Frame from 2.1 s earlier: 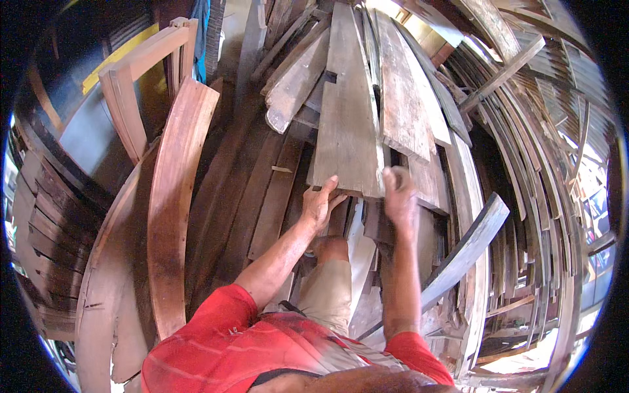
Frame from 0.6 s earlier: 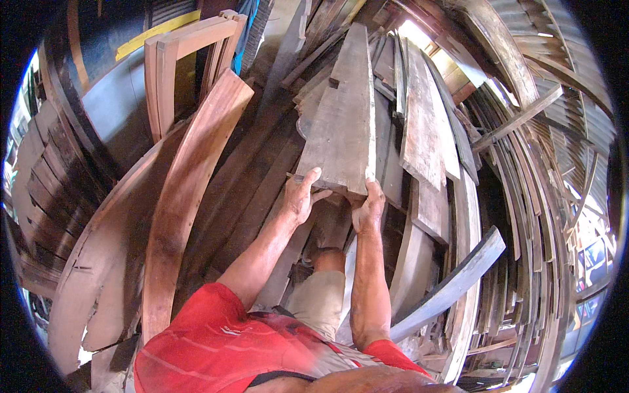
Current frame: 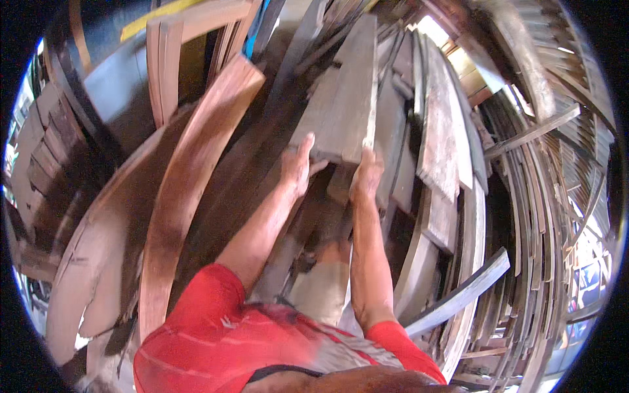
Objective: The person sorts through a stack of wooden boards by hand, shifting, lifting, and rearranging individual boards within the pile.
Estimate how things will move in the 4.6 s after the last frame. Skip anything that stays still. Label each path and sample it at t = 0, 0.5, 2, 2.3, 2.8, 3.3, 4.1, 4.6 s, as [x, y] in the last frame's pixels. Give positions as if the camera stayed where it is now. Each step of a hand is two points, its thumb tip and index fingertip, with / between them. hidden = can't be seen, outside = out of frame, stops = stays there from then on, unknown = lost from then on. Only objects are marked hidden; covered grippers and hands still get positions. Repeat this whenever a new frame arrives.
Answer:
wide grey notched board: [344, 98] [341, 94] [289, 91] [281, 109] [285, 100] [276, 102] [268, 129] [250, 124]
left hand: [309, 136]/[309, 140] [315, 162]/[328, 135] [252, 150]/[256, 133] [251, 164]/[257, 151] [251, 163]/[259, 150] [256, 154]/[254, 132] [249, 175]/[251, 157] [191, 176]/[181, 173]
right hand: [363, 148]/[360, 147] [363, 142]/[362, 132] [331, 98]/[334, 97] [333, 97]/[334, 97] [327, 102]/[335, 99] [329, 101]/[338, 97] [329, 96]/[336, 95] [349, 103]/[349, 93]

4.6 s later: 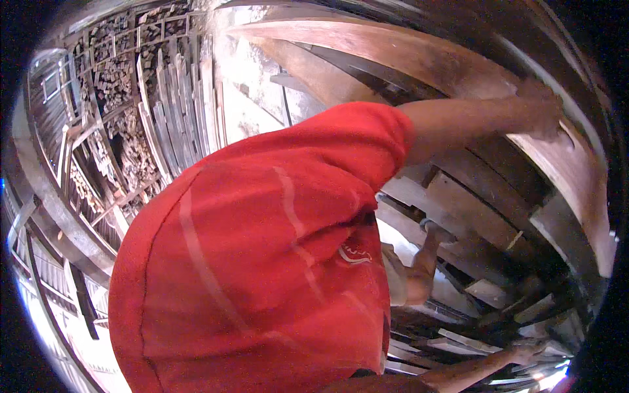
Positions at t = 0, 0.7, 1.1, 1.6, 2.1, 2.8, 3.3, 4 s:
wide grey notched board: [570, 236] [570, 236] [570, 236] [570, 236] [581, 258] [581, 251] [585, 264] [580, 264]
reddish-brown plank: [452, 69] [526, 128] [544, 142] [530, 78] [547, 121] [563, 172] stops
left hand: [551, 129]/[552, 104] [572, 166]/[574, 141] [558, 148]/[550, 117] [522, 49]/[518, 15] [504, 145]/[530, 123] [537, 189]/[525, 173] [551, 194]/[535, 191] [557, 216]/[553, 223]
right hand: [544, 338]/[551, 339] [522, 364]/[530, 365] unknown

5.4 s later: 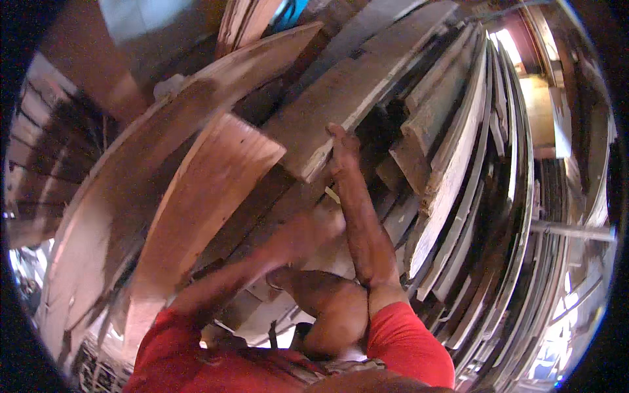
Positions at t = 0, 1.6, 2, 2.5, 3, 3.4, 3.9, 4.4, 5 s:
wide grey notched board: [344, 93] [333, 103] [314, 108] [325, 98] [335, 89] [335, 91] [329, 62] [340, 58] [362, 45]
left hand: [341, 232]/[334, 209] [295, 164]/[296, 136] [307, 157]/[293, 136] [284, 189]/[293, 123] [284, 168]/[290, 125] [288, 151]/[287, 123] [283, 117]/[282, 91] [275, 123]/[271, 101] [276, 106]/[271, 87]

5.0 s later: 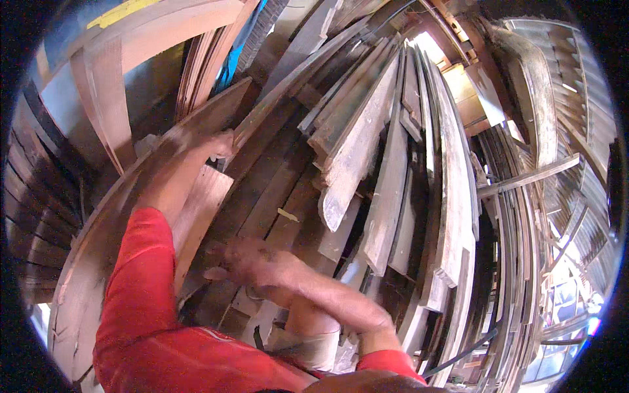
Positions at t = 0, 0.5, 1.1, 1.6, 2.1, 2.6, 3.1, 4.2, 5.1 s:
wide grey notched board: [280, 88] [286, 89] [288, 96] [267, 102] [285, 90] [289, 88] [326, 164] stops
left hand: [225, 149]/[219, 135] [231, 145]/[227, 125] [236, 137]/[229, 129] [233, 133]/[227, 122] [230, 142]/[224, 135] [242, 131]/[233, 118] [312, 290]/[287, 213] unknown
right hand: [206, 274]/[208, 246] [229, 222]/[235, 203] [241, 232]/[245, 214] [245, 233]/[247, 210] [243, 241]/[243, 221] [234, 268]/[233, 247] [220, 274]/[223, 255] [432, 321]/[446, 304] [469, 324]/[490, 320]

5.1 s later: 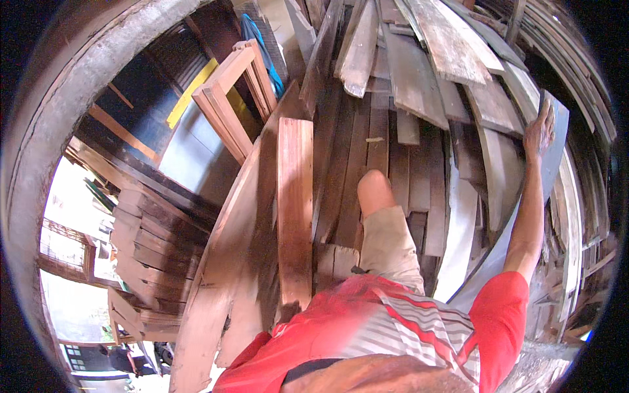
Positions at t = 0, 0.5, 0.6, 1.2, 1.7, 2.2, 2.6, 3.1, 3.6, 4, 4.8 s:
left hand: [301, 301]/[300, 301] [300, 296]/[300, 297] [298, 301]/[299, 302] [302, 293]/[303, 292] [310, 301]/[311, 306] [319, 258]/[318, 263] [326, 254]/[325, 258] [309, 283]/[310, 286] [310, 289]/[309, 290] [325, 303]/[323, 305] [323, 307]/[326, 313]

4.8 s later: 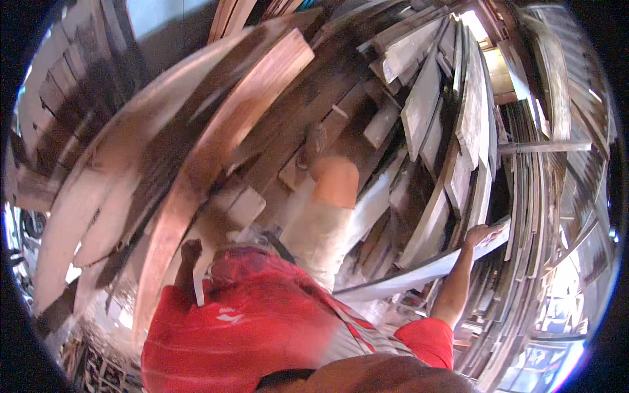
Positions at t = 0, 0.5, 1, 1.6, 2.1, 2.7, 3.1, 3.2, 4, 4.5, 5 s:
weathered board with a rounded broken end: [411, 49] [411, 49] [411, 49] [411, 49] [411, 49] [409, 47] [407, 14] [404, 15] [375, 85] [306, 121] [309, 119]
left hand: [198, 239]/[199, 246] [198, 235]/[197, 240] [196, 233]/[195, 237] [206, 224]/[204, 226] [328, 120]/[321, 120] [382, 67]/[372, 67] [371, 4]/[364, 9] [364, 11]/[359, 16] [278, 132]/[266, 120] [171, 274]/[164, 255] [179, 218]/[171, 202]
right hand: [489, 225]/[506, 224] [487, 225]/[503, 223] [486, 225]/[504, 223] [486, 226]/[503, 225] [487, 226]/[503, 223] [484, 233]/[501, 230] [485, 231]/[500, 231] [484, 232]/[500, 231] [484, 227]/[502, 226] [481, 202]/[494, 208] [348, 103]/[335, 105]

